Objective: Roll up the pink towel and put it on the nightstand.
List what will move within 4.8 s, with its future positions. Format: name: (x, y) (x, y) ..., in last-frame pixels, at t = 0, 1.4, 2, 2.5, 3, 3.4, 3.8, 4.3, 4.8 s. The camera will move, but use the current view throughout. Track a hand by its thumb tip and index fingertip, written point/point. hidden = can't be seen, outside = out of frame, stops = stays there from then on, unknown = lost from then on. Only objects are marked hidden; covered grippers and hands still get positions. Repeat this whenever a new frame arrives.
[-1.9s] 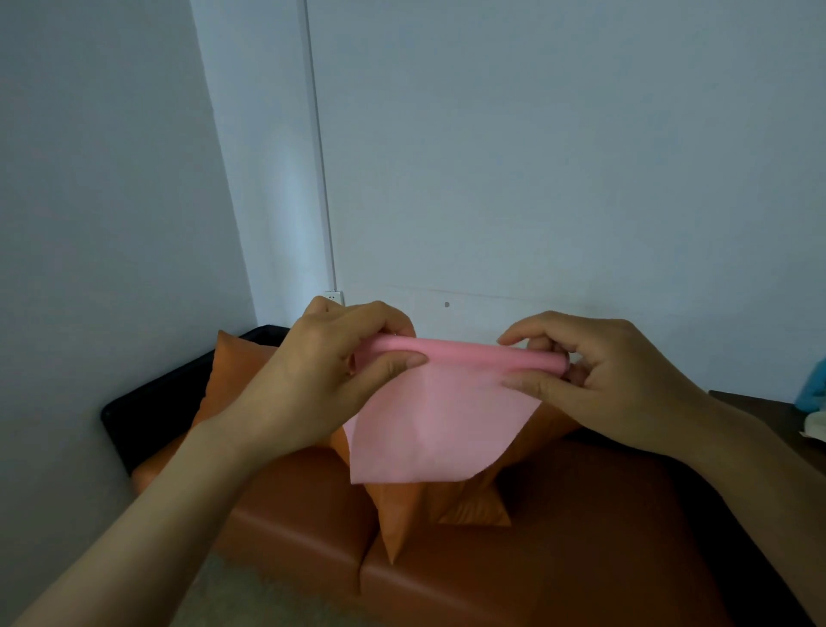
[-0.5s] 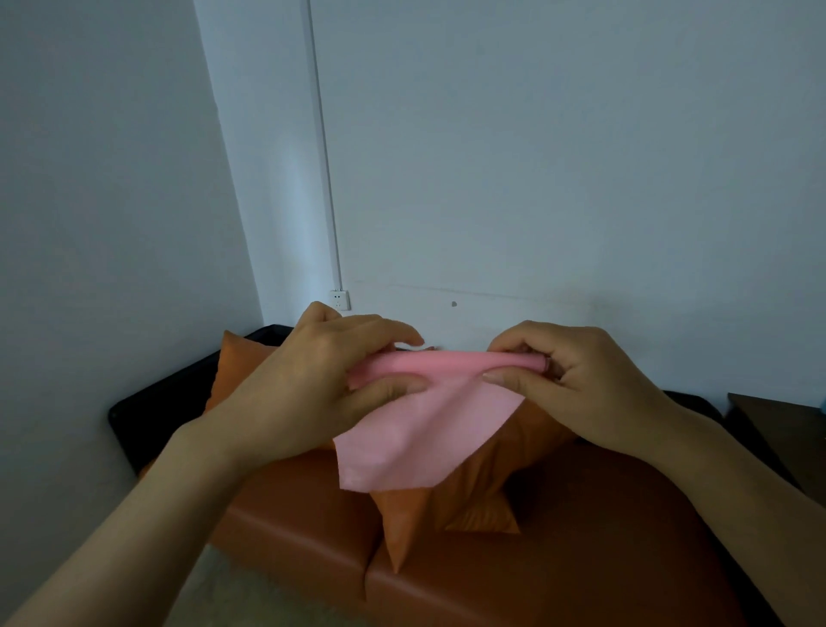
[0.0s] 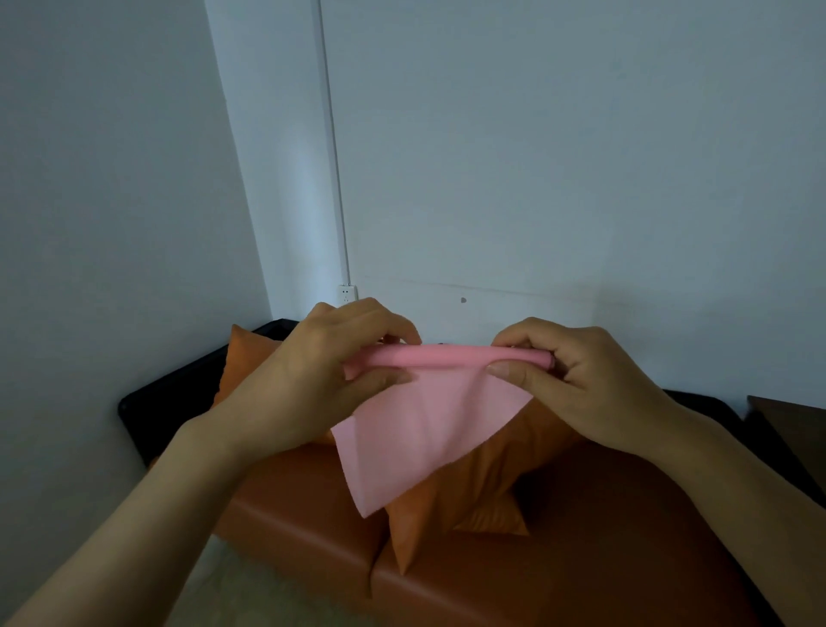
pink towel: (432, 396) (431, 369) (440, 353) (441, 359) (437, 374) (453, 392) (479, 395) (469, 390) (464, 386)
left hand: (416, 371)/(421, 339) (412, 325)/(411, 320) (425, 333)/(430, 301) (426, 340)/(423, 307) (423, 327)/(414, 313) (438, 321)/(426, 300) (445, 320)/(441, 313) (453, 317)/(452, 298) (444, 311)/(443, 294)
right hand: (492, 365)/(487, 358) (479, 361)/(481, 333) (494, 332)/(486, 327) (494, 327)/(491, 329) (490, 329)/(483, 334) (503, 317)/(496, 323) (519, 331)/(513, 310) (518, 340)/(524, 314) (512, 326)/(516, 307)

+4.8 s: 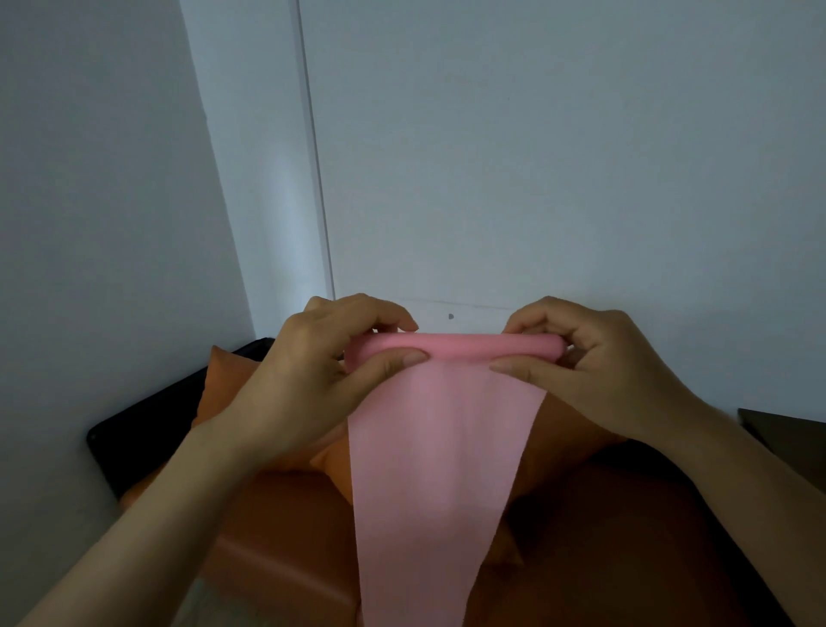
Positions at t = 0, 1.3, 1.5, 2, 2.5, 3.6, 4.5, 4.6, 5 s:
pink towel: (441, 436) (438, 441) (450, 445) (449, 442) (457, 440) (461, 446) (505, 464) (508, 470) (534, 476)
left hand: (417, 351)/(417, 330) (405, 359)/(410, 335) (412, 360)/(417, 330) (425, 360)/(425, 330) (420, 349)/(421, 326) (416, 345)/(412, 323) (444, 356)/(440, 312) (450, 357)/(444, 325) (463, 362)/(453, 322)
right hand: (494, 365)/(499, 342) (505, 360)/(494, 352) (501, 373)/(509, 350) (513, 370)/(521, 347) (521, 378)/(527, 338) (527, 376)/(530, 337) (598, 360)/(575, 352) (579, 377)/(580, 330) (606, 361)/(604, 336)

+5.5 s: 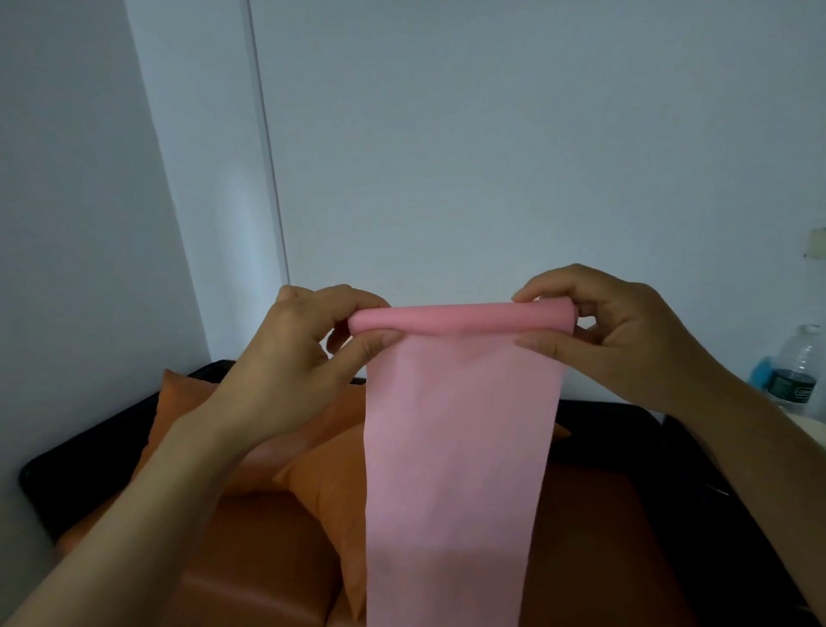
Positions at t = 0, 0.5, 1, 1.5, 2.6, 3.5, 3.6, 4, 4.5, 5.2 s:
pink towel: (460, 419) (468, 417) (452, 424) (440, 430) (458, 418) (477, 421) (466, 423) (461, 425) (477, 428) (482, 429)
left hand: (397, 330)/(401, 321) (397, 324)/(404, 309) (414, 338)/(404, 307) (415, 358)/(416, 309) (414, 339)/(408, 278) (428, 354)/(419, 330) (423, 343)/(420, 324) (432, 357)/(413, 312) (429, 343)/(431, 318) (442, 357)/(442, 315)
right hand: (523, 342)/(512, 300) (527, 311)/(524, 287) (517, 327)/(516, 316) (508, 349)/(498, 330) (509, 347)/(507, 324) (519, 344)/(516, 307) (508, 364)/(515, 301) (519, 345)/(515, 322) (531, 348)/(527, 323) (545, 349)/(534, 327)

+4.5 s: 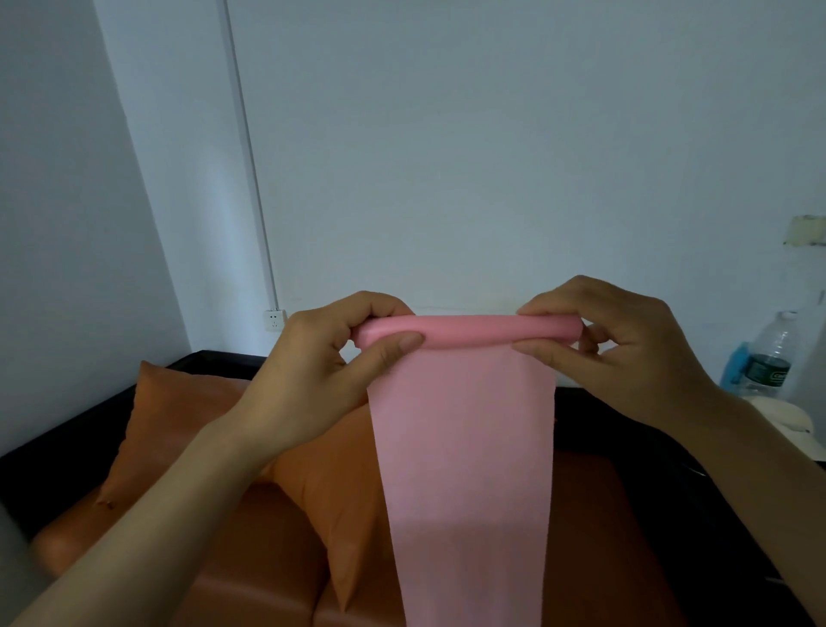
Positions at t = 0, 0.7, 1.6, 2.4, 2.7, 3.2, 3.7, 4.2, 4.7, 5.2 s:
pink towel: (467, 427) (473, 427) (481, 432) (473, 447) (488, 441) (487, 437) (496, 443) (484, 440) (475, 432) (479, 428)
left hand: (416, 337)/(417, 310) (430, 352)/(429, 306) (429, 359)/(431, 327) (429, 356)/(434, 338) (440, 359)/(432, 331) (445, 355)/(443, 332) (457, 362)/(453, 338) (458, 361)/(456, 348) (456, 358)/(453, 338) (453, 353)/(457, 333)
right hand: (524, 341)/(519, 314) (539, 342)/(527, 318) (545, 342)/(531, 310) (544, 365)/(532, 329) (558, 350)/(536, 310) (561, 349)/(544, 313) (563, 352)/(546, 324) (550, 379)/(539, 332) (541, 377)/(533, 334) (533, 376)/(530, 334)

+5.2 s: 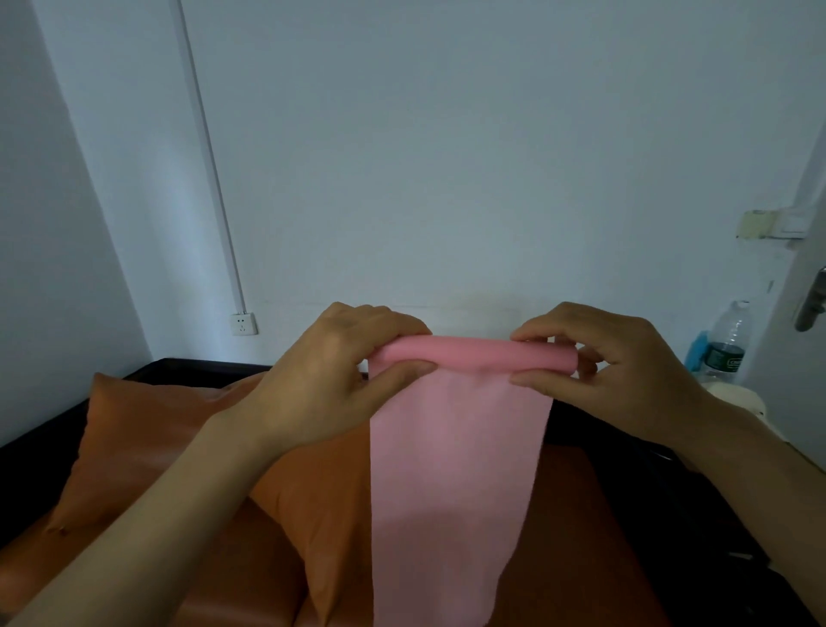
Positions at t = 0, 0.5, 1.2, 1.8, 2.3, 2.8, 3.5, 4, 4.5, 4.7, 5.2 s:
pink towel: (460, 438) (451, 438) (469, 433) (463, 437) (466, 439) (461, 434) (462, 430) (484, 437) (497, 434) (469, 426) (478, 424)
left hand: (430, 360)/(433, 339) (433, 358)/(426, 329) (434, 377)/(426, 294) (431, 381)/(428, 297) (436, 377)/(438, 307) (421, 347)/(429, 319) (435, 371)/(428, 309) (449, 377)/(435, 299) (444, 372)/(441, 325) (441, 363)/(439, 330) (437, 372)/(430, 321)
right hand: (514, 381)/(509, 336) (516, 376)/(510, 344) (513, 364)/(503, 326) (516, 363)/(504, 337) (514, 363)/(504, 332) (511, 367)/(509, 321) (528, 353)/(517, 331) (548, 350)/(532, 331) (536, 366)/(525, 335) (542, 370)/(523, 339) (539, 363)/(527, 330)

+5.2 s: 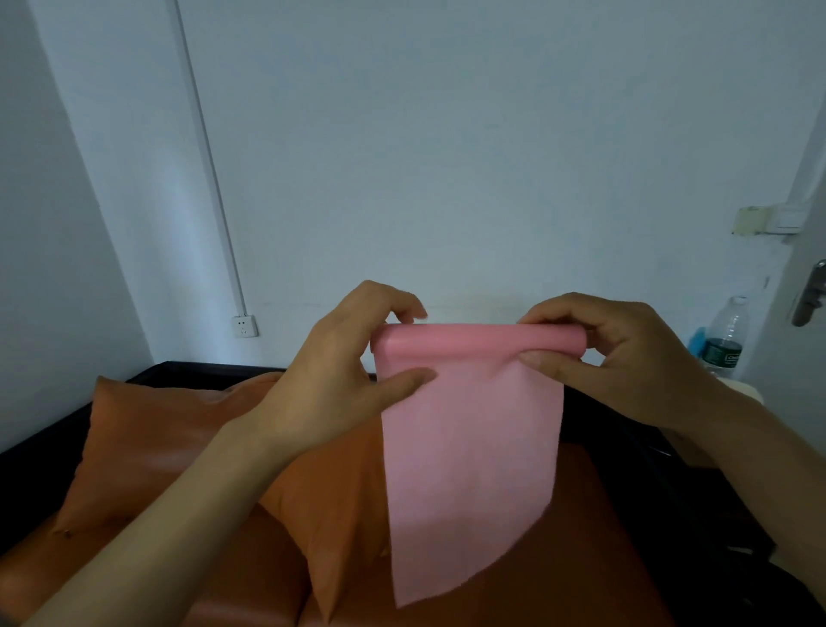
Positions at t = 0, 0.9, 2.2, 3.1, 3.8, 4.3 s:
pink towel: (472, 416) (478, 401) (489, 396) (482, 389) (458, 378) (460, 378)
left hand: (432, 367)/(424, 317) (433, 350)/(427, 312) (452, 370)/(439, 311) (434, 345)/(436, 307) (423, 368)/(424, 308) (419, 346)/(406, 316)
right hand: (530, 356)/(519, 325) (530, 363)/(528, 324) (548, 352)/(529, 318) (523, 358)/(524, 317) (526, 358)/(510, 315) (522, 353)/(520, 302)

